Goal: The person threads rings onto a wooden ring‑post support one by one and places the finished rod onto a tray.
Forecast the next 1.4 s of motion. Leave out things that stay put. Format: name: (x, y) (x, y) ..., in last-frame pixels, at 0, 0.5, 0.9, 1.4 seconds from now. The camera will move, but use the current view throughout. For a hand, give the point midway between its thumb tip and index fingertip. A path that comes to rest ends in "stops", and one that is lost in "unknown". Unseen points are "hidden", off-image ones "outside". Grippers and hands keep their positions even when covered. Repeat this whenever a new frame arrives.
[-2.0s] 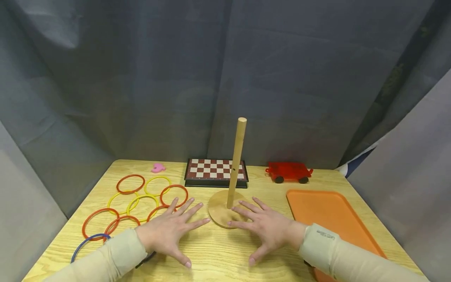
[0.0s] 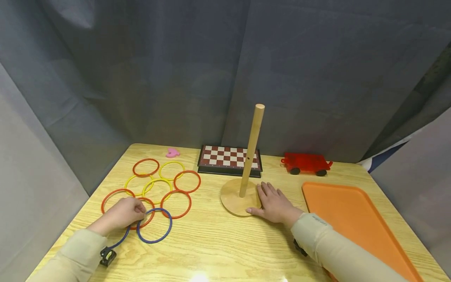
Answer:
blue plastic ring: (154, 226) (153, 222) (167, 199) (212, 131)
left hand: (155, 213) (154, 211) (165, 190) (202, 129)

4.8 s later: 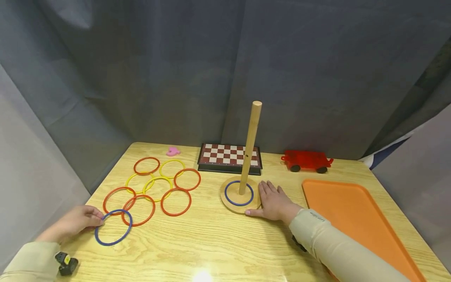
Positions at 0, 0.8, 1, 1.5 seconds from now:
blue plastic ring: (113, 227) (136, 186) (155, 163) (218, 104)
left hand: (114, 218) (131, 182) (150, 160) (206, 103)

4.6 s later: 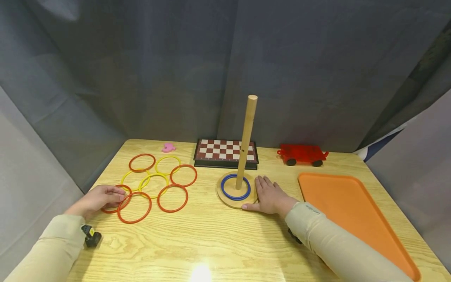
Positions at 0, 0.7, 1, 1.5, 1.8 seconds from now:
red plastic ring: (135, 208) (135, 208) (138, 199) (165, 140) (198, 99)
left hand: (135, 195) (135, 196) (137, 190) (161, 136) (191, 98)

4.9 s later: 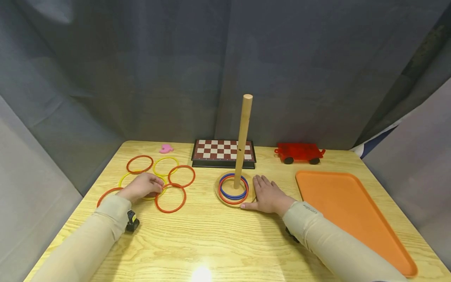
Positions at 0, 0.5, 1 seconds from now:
red plastic ring: (171, 198) (179, 167) (221, 92)
left hand: (171, 186) (176, 159) (212, 94)

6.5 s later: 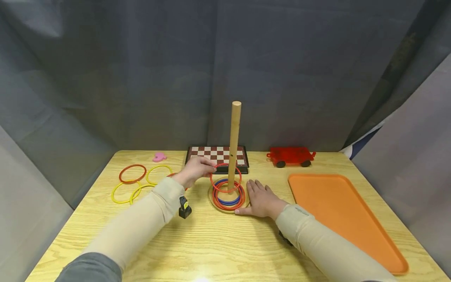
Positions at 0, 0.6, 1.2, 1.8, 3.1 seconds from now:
red plastic ring: (226, 178) (226, 192) stops
left hand: (223, 167) (224, 182) (189, 161) (176, 174) unknown

